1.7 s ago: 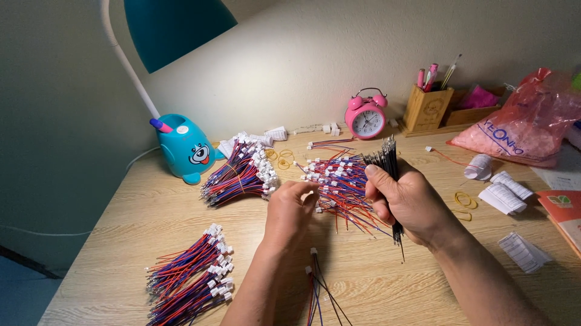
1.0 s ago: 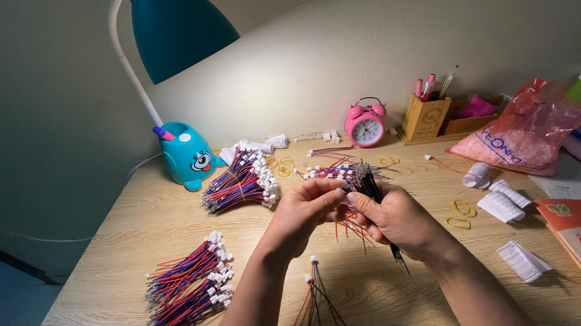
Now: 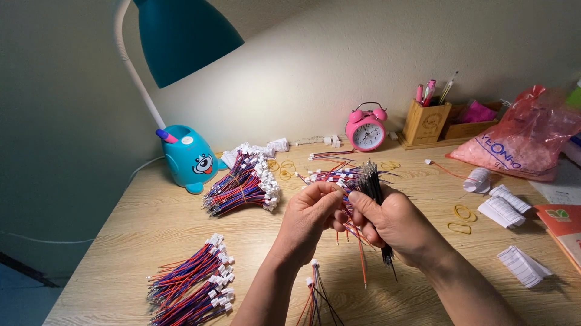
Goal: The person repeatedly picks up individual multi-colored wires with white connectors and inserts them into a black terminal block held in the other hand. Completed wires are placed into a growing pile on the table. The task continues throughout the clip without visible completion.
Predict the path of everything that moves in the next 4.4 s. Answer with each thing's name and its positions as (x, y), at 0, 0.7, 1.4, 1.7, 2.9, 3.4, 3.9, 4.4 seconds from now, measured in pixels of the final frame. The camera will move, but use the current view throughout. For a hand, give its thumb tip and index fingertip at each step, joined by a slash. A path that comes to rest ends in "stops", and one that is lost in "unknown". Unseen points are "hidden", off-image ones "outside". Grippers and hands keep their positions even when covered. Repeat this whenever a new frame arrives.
bundle of black wires: (378, 210) (371, 201) (370, 200) (370, 200) (365, 202) stops
left hand: (343, 194)/(346, 193) (330, 197)/(335, 191) (332, 197)/(337, 193) (332, 197)/(337, 194) (332, 196)/(336, 197) (333, 196)/(337, 198) (335, 199)/(339, 196) (339, 196)/(342, 192)
right hand: (355, 191)/(357, 207) (359, 206)/(361, 208) (361, 204)/(365, 212) (356, 202)/(361, 208) (355, 206)/(365, 211) (353, 205)/(363, 208) (353, 206)/(360, 206) (355, 201)/(361, 211)

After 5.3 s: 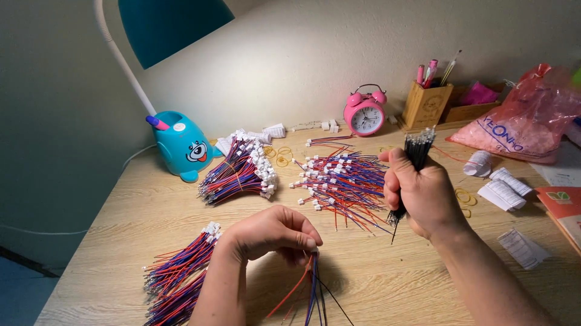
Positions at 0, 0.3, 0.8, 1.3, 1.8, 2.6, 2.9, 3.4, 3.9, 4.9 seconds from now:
bundle of black wires: (410, 177) (413, 227) (404, 196) (386, 181) (383, 186) (383, 182) (380, 184) (399, 177) (376, 188) (378, 183)
red and blue wire with white connector: (309, 288) (317, 297) (317, 297) hidden hidden hidden hidden hidden hidden hidden
red and blue wire with white connector: hidden hidden (343, 199) (351, 201) (361, 200) (367, 213) (363, 218) (377, 218) (371, 220) (376, 223)
left hand: (317, 250)/(316, 244) (319, 246)/(316, 247) (313, 190)/(308, 192) (318, 187)/(314, 196) (332, 168)/(336, 162) (336, 176)/(344, 170) (340, 180)/(347, 173) (345, 181)/(346, 184) stops
right hand: (394, 146)/(382, 157) (399, 204)/(390, 235) (395, 176)/(385, 200) (371, 160)/(363, 170) (356, 175)/(363, 195) (363, 180)/(369, 191) (363, 187)/(372, 195) (375, 180)/(397, 195) (364, 194)/(375, 196) (361, 187)/(369, 201)

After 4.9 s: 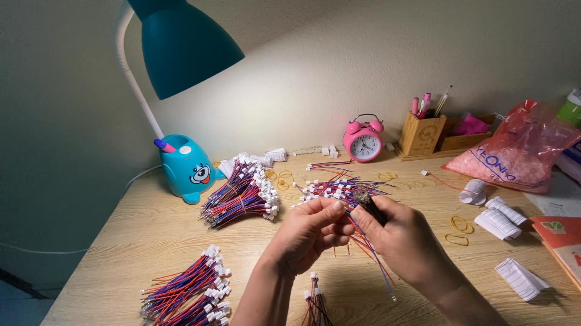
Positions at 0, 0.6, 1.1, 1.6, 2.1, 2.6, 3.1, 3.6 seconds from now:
bundle of black wires: (373, 211) (391, 230) (405, 258) (383, 226) (376, 223) (385, 213) stops
red and blue wire with white connector: (371, 250) outside outside hidden hidden hidden hidden hidden
red and blue wire with white connector: hidden hidden hidden (340, 176) (380, 207) (373, 211) (367, 229) (366, 237)
left hand: (341, 207)/(341, 211) (321, 294)/(320, 296) (298, 222)/(295, 227) (305, 174)/(306, 173) (347, 201)/(348, 201) (346, 204)/(346, 209) (342, 213)/(342, 208) (344, 217)/(346, 210)
right hand: (357, 214)/(365, 228) (381, 209)/(364, 213) (392, 244)/(381, 236) (367, 205)/(357, 234) (350, 206)/(350, 223) (359, 207)/(361, 217) (369, 217)/(382, 229) (369, 221)/(383, 231)

